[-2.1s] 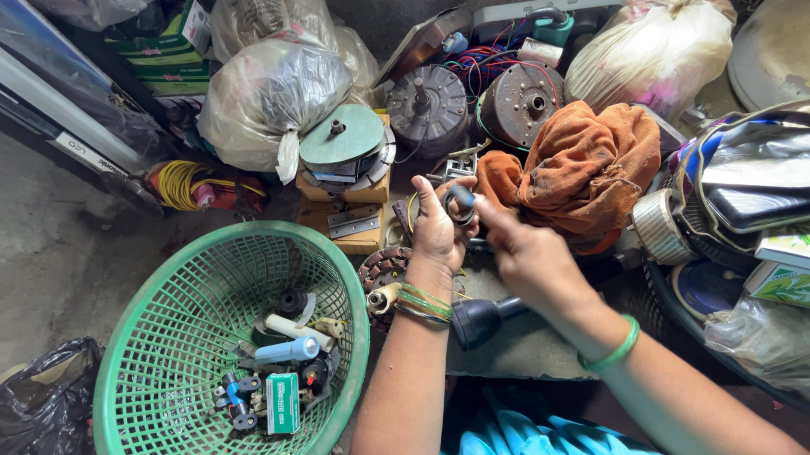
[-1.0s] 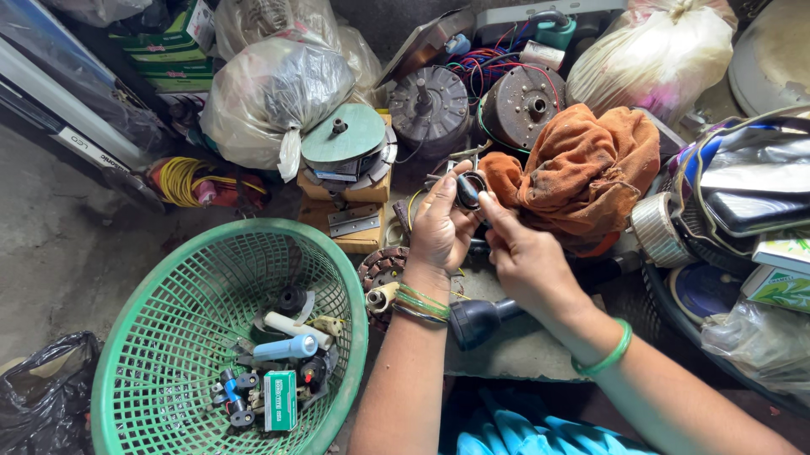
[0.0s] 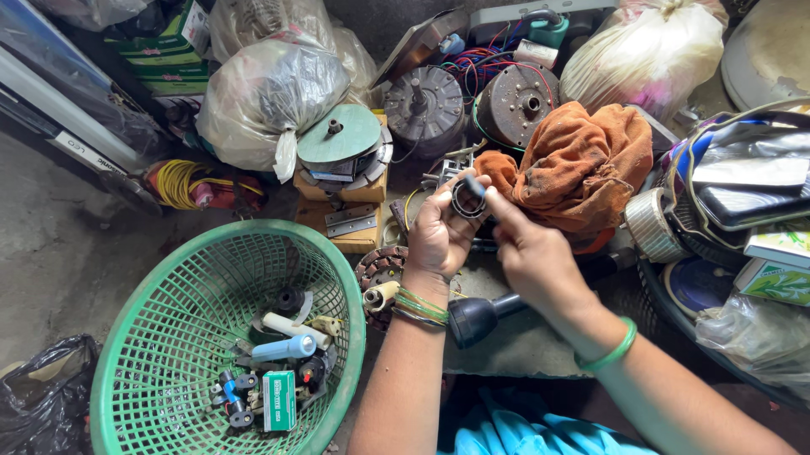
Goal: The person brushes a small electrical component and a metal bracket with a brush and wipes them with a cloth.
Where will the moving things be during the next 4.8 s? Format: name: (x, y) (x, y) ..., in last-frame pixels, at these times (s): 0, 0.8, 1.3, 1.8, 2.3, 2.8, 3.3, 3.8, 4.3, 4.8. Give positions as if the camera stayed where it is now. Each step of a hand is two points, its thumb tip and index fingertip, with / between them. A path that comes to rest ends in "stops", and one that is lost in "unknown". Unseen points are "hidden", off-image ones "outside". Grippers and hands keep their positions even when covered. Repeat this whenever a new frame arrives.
small round metal bearing ring: (470, 198) (465, 202) (459, 206) (458, 208) (463, 209) (460, 212) (467, 204) (468, 210) (465, 204) (469, 203)
blue toothbrush: (487, 197) (479, 214) (470, 210) (474, 212) (485, 205) (481, 208) (484, 206) (482, 209) (481, 202) (490, 197)
left hand: (445, 193)/(469, 171) (444, 194)/(466, 169) (424, 180)/(463, 182) (421, 180)/(466, 182) (428, 182)/(465, 180) (430, 183)/(463, 179) (432, 180)/(472, 183) (448, 180)/(481, 176) (421, 184)/(480, 173) (443, 182)/(476, 164)
right hand: (499, 243)/(486, 197) (491, 250)/(480, 202) (481, 259)/(469, 208) (484, 254)/(471, 212) (497, 247)/(485, 201) (491, 250)/(481, 203) (493, 246)/(484, 201) (497, 246)/(484, 200) (494, 244)/(478, 197) (501, 244)/(488, 196)

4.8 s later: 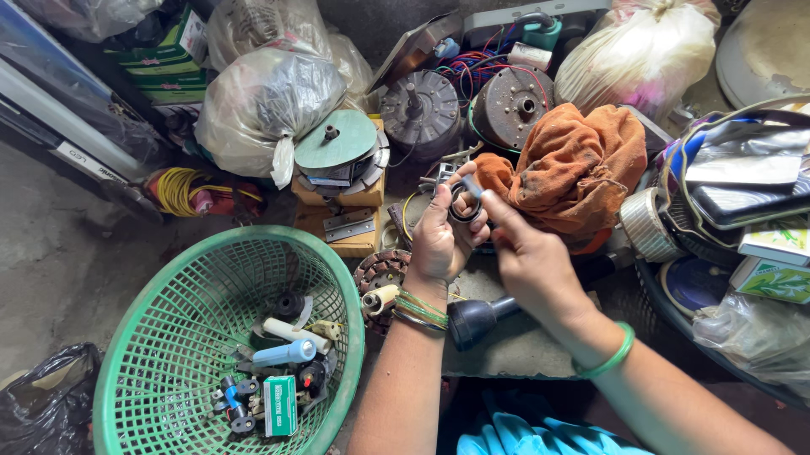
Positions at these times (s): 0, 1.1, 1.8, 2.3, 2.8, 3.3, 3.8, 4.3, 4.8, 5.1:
small round metal bearing ring: (464, 203) (469, 192) (481, 183) (477, 174) (463, 193) (458, 202) (459, 207) (458, 208) (450, 207) (463, 206)
blue toothbrush: (485, 197) (481, 201) (505, 185) (486, 195) (480, 195) (468, 209) (467, 219) (467, 221) (573, 189) (531, 200)
orange cloth: (571, 173) (571, 173) (571, 173) (571, 173) (571, 173) (571, 173) (571, 173) (571, 173) (571, 173) (550, 173)
left hand: (437, 184)/(471, 165) (448, 190)/(470, 163) (457, 187)/(480, 157) (455, 174)/(477, 143) (423, 164)/(468, 164) (416, 177)/(468, 175) (416, 181)/(470, 178) (415, 181)/(470, 180) (404, 180)/(460, 179) (447, 182)/(473, 181)
right hand: (496, 244)/(483, 197) (494, 237)/(487, 189) (513, 220)/(506, 173) (496, 228)/(490, 185) (490, 237)/(481, 189) (484, 250)/(472, 201) (481, 258)/(469, 214) (485, 263)/(469, 214) (541, 227)/(585, 178) (525, 226)/(529, 212)

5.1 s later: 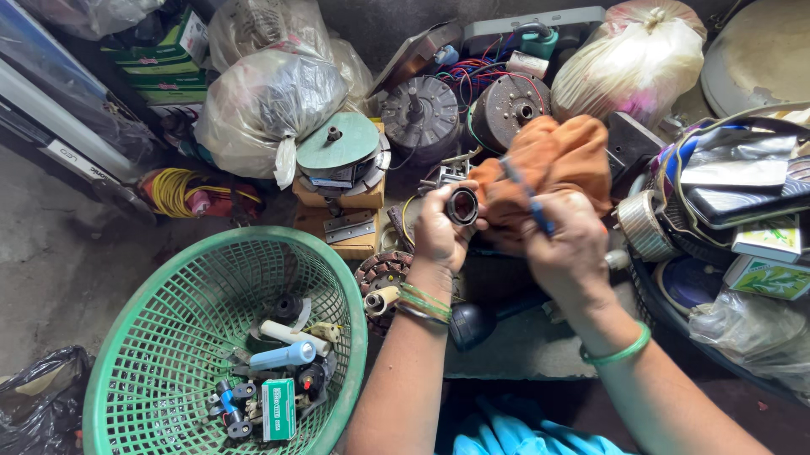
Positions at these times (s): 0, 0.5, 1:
blue toothbrush: (530, 198) (545, 160) (490, 214)
orange cloth: (547, 174) (552, 184) (527, 194)
right hand: (525, 224)/(528, 210) (529, 179)/(534, 176) (499, 216)/(496, 189)

